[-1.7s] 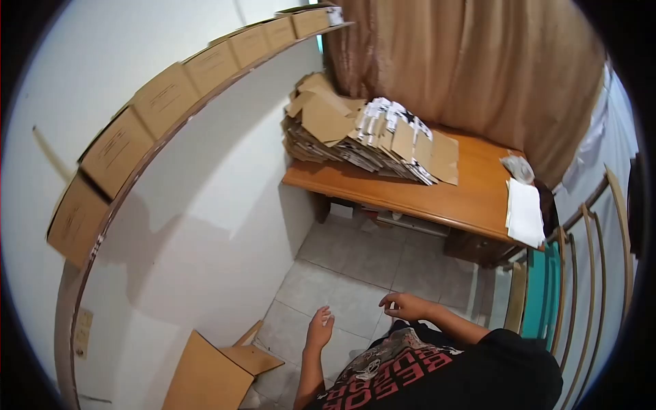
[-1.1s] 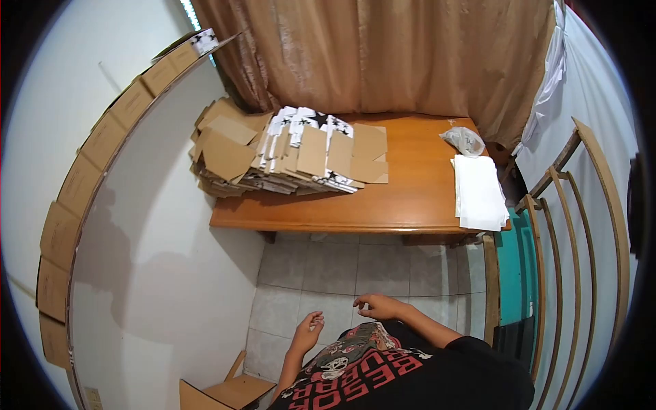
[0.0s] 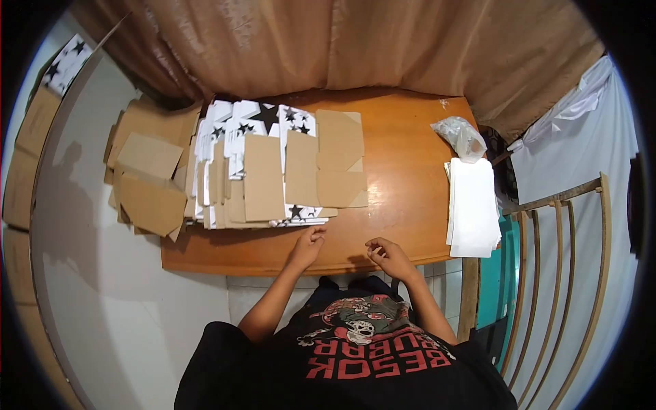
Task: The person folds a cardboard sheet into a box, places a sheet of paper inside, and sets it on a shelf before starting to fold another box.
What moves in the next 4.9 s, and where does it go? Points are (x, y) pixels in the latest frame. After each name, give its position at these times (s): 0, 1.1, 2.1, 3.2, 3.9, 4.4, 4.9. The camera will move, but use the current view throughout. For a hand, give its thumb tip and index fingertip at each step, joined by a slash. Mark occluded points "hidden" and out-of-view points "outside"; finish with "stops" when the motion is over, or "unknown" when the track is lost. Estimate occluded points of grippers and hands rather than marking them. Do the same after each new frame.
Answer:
brown cardboard box: (330, 164) (341, 161) (335, 167) (332, 167) (317, 181) (320, 200) (381, 191)
left hand: (323, 238)/(325, 230) (327, 180)/(308, 167) (313, 177)/(306, 169) (308, 166)/(302, 154) (285, 180)/(269, 163) (356, 178)/(352, 172) (352, 186)/(359, 177)
right hand: (371, 256)/(369, 247) (367, 194)/(376, 189) (350, 200)/(369, 189) (373, 171)/(375, 150) (365, 194)/(367, 168) (358, 204)/(361, 179) (424, 172)/(430, 168)

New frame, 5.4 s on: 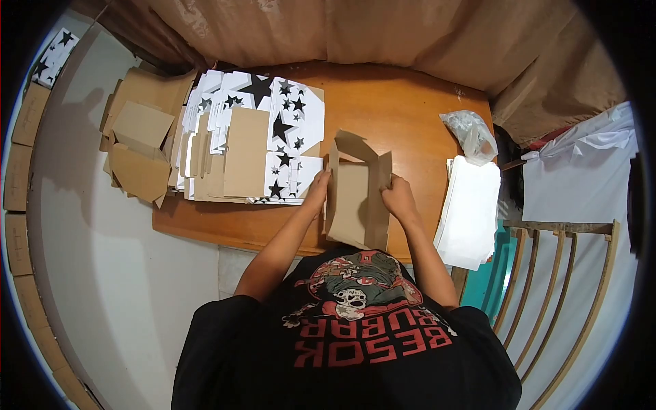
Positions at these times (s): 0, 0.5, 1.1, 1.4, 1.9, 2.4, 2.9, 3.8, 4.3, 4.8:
brown cardboard box: (359, 193) (350, 180) (350, 185) (344, 185) (342, 182) (345, 183) (337, 181) (344, 187) (338, 192) (339, 198)
left hand: (330, 172)/(333, 176) (324, 178)/(308, 149) (313, 188)/(320, 153) (319, 189)/(318, 155) (323, 186)/(322, 152) (327, 188)/(330, 158) (330, 221)/(336, 200) (336, 145)/(347, 120) (326, 157)/(342, 142) (339, 165)/(347, 159)
right hand: (384, 187)/(386, 183) (376, 171)/(380, 163) (381, 183)/(389, 165) (365, 189)/(381, 160) (343, 204)/(363, 173) (348, 202)/(371, 171) (344, 160)/(370, 135) (351, 170)/(382, 150) (351, 171)/(377, 151) (350, 176)/(375, 151)

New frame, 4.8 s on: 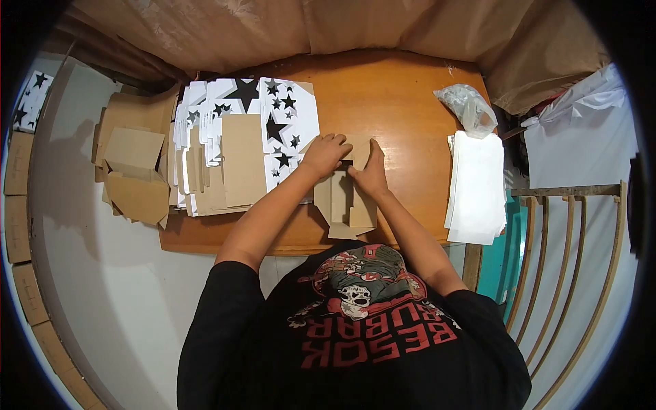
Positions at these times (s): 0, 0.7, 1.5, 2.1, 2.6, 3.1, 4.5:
brown cardboard box: (344, 192) (344, 191) (340, 180) (338, 179) (338, 178) (338, 178) (345, 181)
left hand: (339, 158)/(347, 151) (342, 162)/(350, 153) (333, 225)/(344, 198) (335, 211)/(340, 197) (339, 211)/(343, 204) (339, 210)/(345, 203) (338, 176)/(330, 150)
right hand: (352, 168)/(374, 139) (351, 166)/(373, 143) (349, 197)/(363, 165) (353, 192)/(365, 166) (347, 187)/(365, 154) stops

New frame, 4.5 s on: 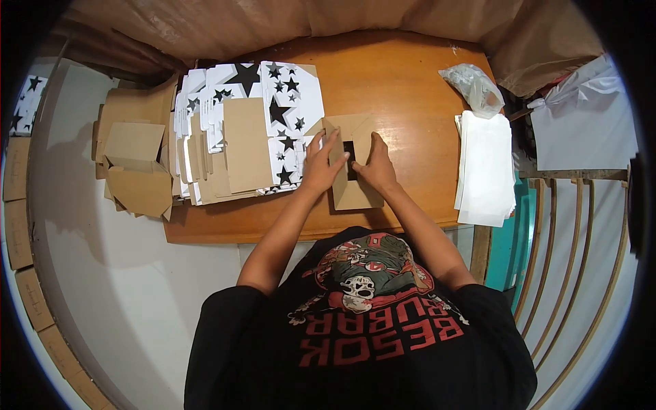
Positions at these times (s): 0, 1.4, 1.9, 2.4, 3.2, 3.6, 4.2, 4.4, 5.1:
brown cardboard box: (353, 162) (354, 169) (357, 169) (358, 168) (360, 167) (389, 179) (389, 149) (383, 153) (378, 151)
left hand: (345, 157)/(337, 130) (349, 160)/(345, 135) (347, 155)/(326, 131) (344, 150)/(322, 126) (332, 197)/(325, 198) (353, 201)/(349, 201) (361, 183)/(338, 156) (356, 183)/(334, 165) (371, 185)/(368, 170)
right hand: (354, 163)/(377, 133) (361, 163)/(375, 133) (366, 160)/(383, 138) (370, 158)/(376, 131) (374, 119)/(376, 113) (420, 138)/(420, 148) (436, 140)/(428, 140) (427, 143)/(423, 143) (402, 171)/(403, 163)

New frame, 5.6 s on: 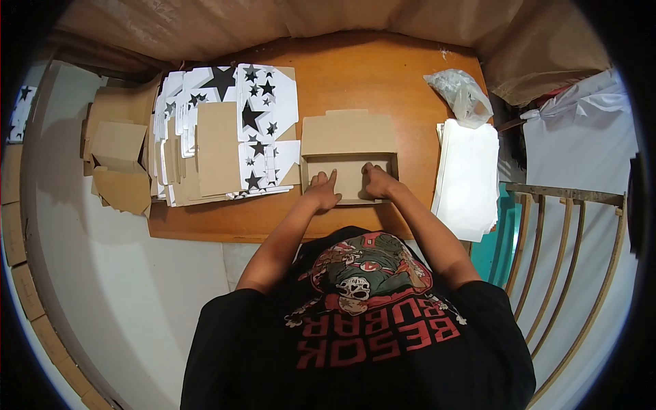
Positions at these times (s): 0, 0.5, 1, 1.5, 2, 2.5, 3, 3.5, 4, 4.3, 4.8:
brown cardboard box: (350, 160) (351, 157) (356, 162) (355, 158) (358, 153) (373, 153) (350, 156) stops
white paper sheet: (467, 178) (467, 178) (467, 178) (467, 178) (470, 177) (471, 178) (469, 179) (440, 171) (392, 155) (356, 151) (351, 152)
left hand: (339, 197)/(333, 170) (351, 201)/(336, 181) (323, 193)/(323, 180) (316, 187)/(307, 160) (319, 184)/(308, 155) (371, 199)/(381, 188) (448, 203)/(449, 193) (423, 168)/(426, 175) (370, 163)/(354, 134) (331, 165)/(313, 131) (326, 169)/(327, 152)
right hand: (369, 187)/(365, 171) (357, 194)/(360, 176) (400, 173)/(400, 166) (393, 182)/(399, 155) (445, 189)/(465, 177) (450, 188)/(459, 184) (470, 189)/(473, 191) (444, 181)/(455, 172) (420, 160)/(423, 147) (385, 150)/(390, 134) (371, 167)/(368, 157)

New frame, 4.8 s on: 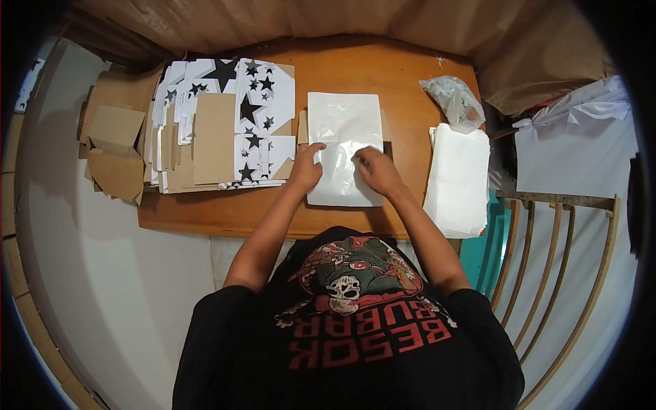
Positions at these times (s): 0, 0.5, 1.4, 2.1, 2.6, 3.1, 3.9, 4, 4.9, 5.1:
left hand: (319, 164)/(322, 147) (337, 180)/(337, 167) (343, 184)/(340, 175) (316, 136)/(303, 122) (315, 133)/(306, 130) (310, 138)/(300, 131) (305, 137)/(301, 134) (305, 135)/(301, 128) (312, 156)/(318, 149) (344, 177)/(344, 165)
right hand: (364, 163)/(361, 153) (359, 168)/(357, 162) (346, 171)/(340, 152) (378, 131)/(386, 128) (379, 133)/(386, 127) (377, 127)/(386, 120) (377, 131)/(383, 131) (378, 129)/(386, 122) (384, 151)/(382, 137) (366, 165)/(362, 153)

